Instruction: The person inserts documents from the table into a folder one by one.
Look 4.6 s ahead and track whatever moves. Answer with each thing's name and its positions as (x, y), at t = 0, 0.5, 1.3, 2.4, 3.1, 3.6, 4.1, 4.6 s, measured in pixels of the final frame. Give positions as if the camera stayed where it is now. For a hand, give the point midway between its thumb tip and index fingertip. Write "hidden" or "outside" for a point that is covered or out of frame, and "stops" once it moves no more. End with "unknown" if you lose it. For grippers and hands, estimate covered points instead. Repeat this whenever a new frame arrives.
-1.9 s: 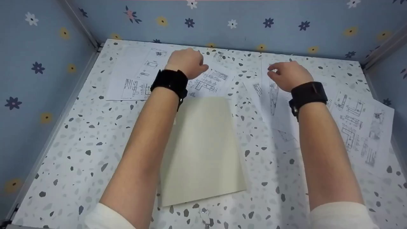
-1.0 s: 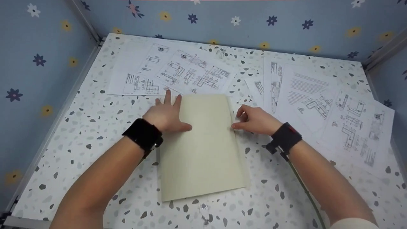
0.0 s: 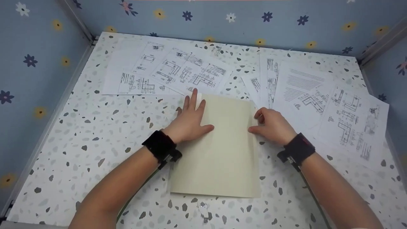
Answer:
pale yellow clip folder: (217, 145) (216, 144) (216, 144) (215, 143) (212, 144) (205, 145) (190, 143) (176, 141)
left hand: (204, 111) (231, 136) (249, 162) (257, 162) (217, 145) (190, 138) (157, 124) (105, 126)
right hand: (247, 121) (249, 121) (250, 122) (252, 121) (247, 121) (240, 125) (238, 126) (234, 127)

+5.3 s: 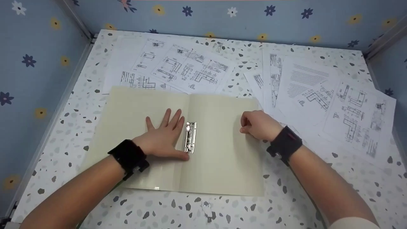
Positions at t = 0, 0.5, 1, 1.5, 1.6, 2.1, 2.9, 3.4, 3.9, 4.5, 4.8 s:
right hand: (237, 126) (222, 127) (185, 145) (186, 146) (187, 146) (187, 133) (194, 131) (194, 131) (195, 130) (291, 92) (370, 107)

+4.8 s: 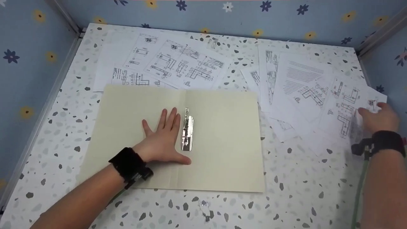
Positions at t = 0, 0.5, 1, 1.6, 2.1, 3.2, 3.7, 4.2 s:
sheet with full-page technical drawing: (351, 118) (352, 117) (352, 115) (355, 115) (355, 86) (228, 131) (223, 141) (222, 139)
right hand: (363, 103) (363, 125) (366, 118) (369, 114) (373, 85) (247, 125) (240, 134) (239, 132)

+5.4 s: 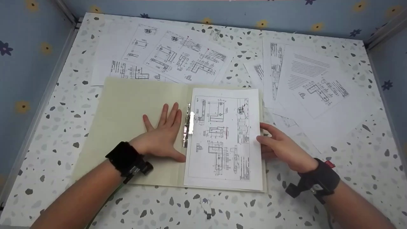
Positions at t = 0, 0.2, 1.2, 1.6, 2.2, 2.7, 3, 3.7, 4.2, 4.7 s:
sheet with half-page technical drawing: (331, 104) (331, 104) (331, 104) (331, 104) (327, 108) (333, 108) stops
right hand: (252, 128) (255, 127) (309, 103) (348, 103) (347, 107) (348, 107) (346, 107) (352, 105) (354, 105) (358, 111)

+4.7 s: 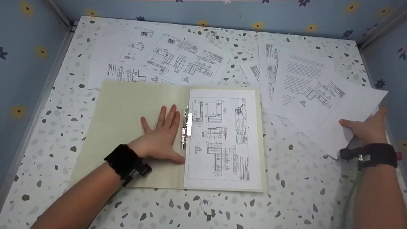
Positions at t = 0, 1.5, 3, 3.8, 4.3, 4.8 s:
sheet with half-page technical drawing: (332, 107) (319, 84) (224, 135) (223, 137) stops
right hand: (353, 109) (336, 85) (245, 122) (244, 126) (243, 127) (251, 123)

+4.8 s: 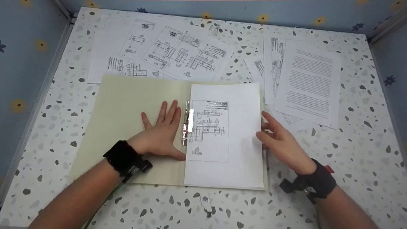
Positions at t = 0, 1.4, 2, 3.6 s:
technical drawing sheet with red marks: (188, 55) (188, 55) (189, 53) (205, 23)
left hand: (179, 130) (149, 53) (147, 53) outside
right hand: (254, 120) (244, 113) (246, 109) (279, 77)

